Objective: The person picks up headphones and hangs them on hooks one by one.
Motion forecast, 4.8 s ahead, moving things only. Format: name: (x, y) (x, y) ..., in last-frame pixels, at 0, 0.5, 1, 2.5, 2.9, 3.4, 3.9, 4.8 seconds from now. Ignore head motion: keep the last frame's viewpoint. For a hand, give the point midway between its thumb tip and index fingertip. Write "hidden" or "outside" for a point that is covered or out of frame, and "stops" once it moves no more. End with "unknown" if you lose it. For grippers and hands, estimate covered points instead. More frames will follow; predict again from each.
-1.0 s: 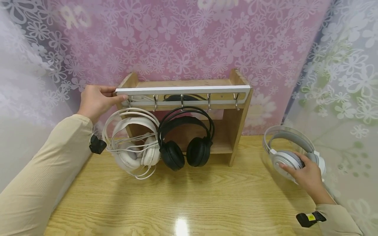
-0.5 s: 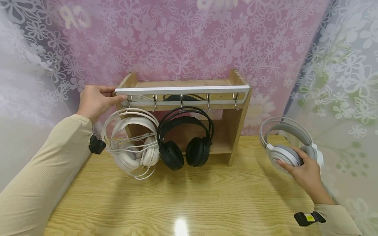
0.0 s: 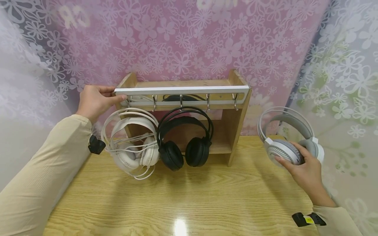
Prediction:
light gray headphones: (291, 138) (291, 132) (290, 128) (254, 136) (249, 140) (240, 142) (237, 142) (234, 141)
right hand: (287, 150) (286, 149) (286, 150) (249, 165) (242, 167) (232, 168) (228, 166) (226, 165)

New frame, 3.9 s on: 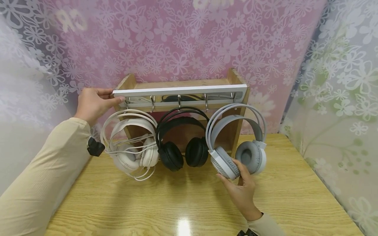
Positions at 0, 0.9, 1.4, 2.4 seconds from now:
right hand: (227, 166) (226, 165) (227, 164) (234, 171)

